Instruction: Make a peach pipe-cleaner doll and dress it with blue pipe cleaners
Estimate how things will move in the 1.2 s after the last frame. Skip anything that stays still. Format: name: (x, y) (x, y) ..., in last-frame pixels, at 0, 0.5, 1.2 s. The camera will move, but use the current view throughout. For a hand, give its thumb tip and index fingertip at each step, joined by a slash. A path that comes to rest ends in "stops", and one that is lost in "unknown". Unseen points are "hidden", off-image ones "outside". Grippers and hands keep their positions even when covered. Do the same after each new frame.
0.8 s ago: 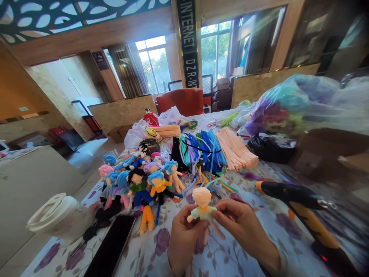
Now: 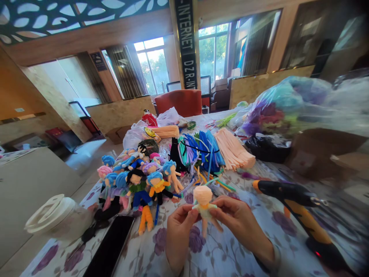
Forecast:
left hand: (197, 208)/(199, 208) (205, 213)/(207, 210) (196, 206)/(197, 204)

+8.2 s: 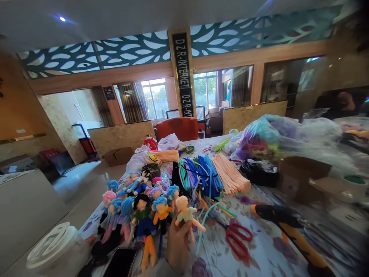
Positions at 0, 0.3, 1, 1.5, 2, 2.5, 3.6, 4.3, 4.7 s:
peach pipe-cleaner doll with pale green top: (186, 214) (186, 213) (191, 213) (176, 211) (162, 210) hidden (183, 212) (189, 215) (185, 213)
left hand: (193, 220)/(188, 209) (194, 219)/(192, 213) (197, 221)/(196, 217) (182, 218)/(184, 223) (171, 217)/(172, 218) unknown

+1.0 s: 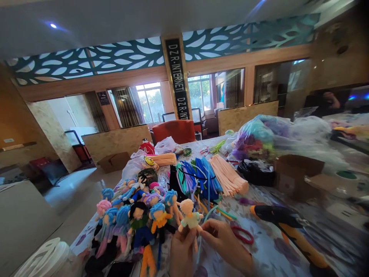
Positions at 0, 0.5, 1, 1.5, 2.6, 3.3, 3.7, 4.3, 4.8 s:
peach pipe-cleaner doll with pale green top: (190, 219) (175, 218) (160, 217) hidden (183, 218) (188, 221) (185, 219) (188, 219) (191, 220)
left hand: (197, 227)/(196, 223) (182, 224)/(184, 230) (170, 225)/(171, 226) unknown
right hand: (199, 228)/(200, 237) (211, 221)/(208, 227) (214, 219)/(210, 221) (214, 219)/(209, 218) (202, 191)/(203, 189) (211, 205)/(209, 208) (207, 205)/(204, 209) (201, 222)/(200, 228) (202, 222)/(204, 225)

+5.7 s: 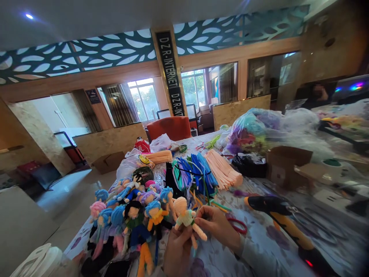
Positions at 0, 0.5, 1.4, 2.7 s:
right hand: (194, 220)/(198, 223) (197, 220)/(196, 222) (212, 204)/(209, 206) (182, 172)/(180, 173)

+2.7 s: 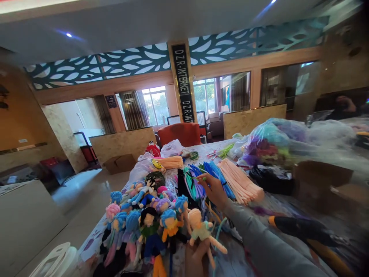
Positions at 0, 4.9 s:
right hand: (201, 180)/(197, 181) (208, 169)/(209, 169)

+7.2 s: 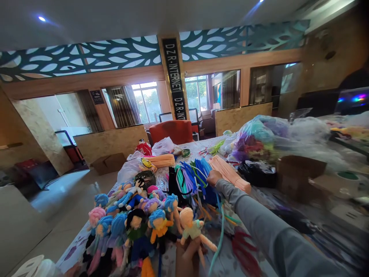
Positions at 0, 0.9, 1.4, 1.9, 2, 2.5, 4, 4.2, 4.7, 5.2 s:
peach pipe-cleaner doll with pale green top: (192, 229) (192, 228) (193, 229) (191, 228) (191, 227) (182, 226) (190, 232) (195, 232) stops
dark blue pipe cleaner: hidden hidden hidden (213, 180) (210, 165) (217, 219) (241, 242) (244, 247) stops
left hand: (200, 238)/(202, 239) (200, 239)/(202, 238) (199, 239)/(198, 235) (200, 236)/(199, 233) (199, 237)/(199, 233) (192, 236)/(190, 230) (202, 235)/(198, 233) (206, 239)/(202, 235) stops

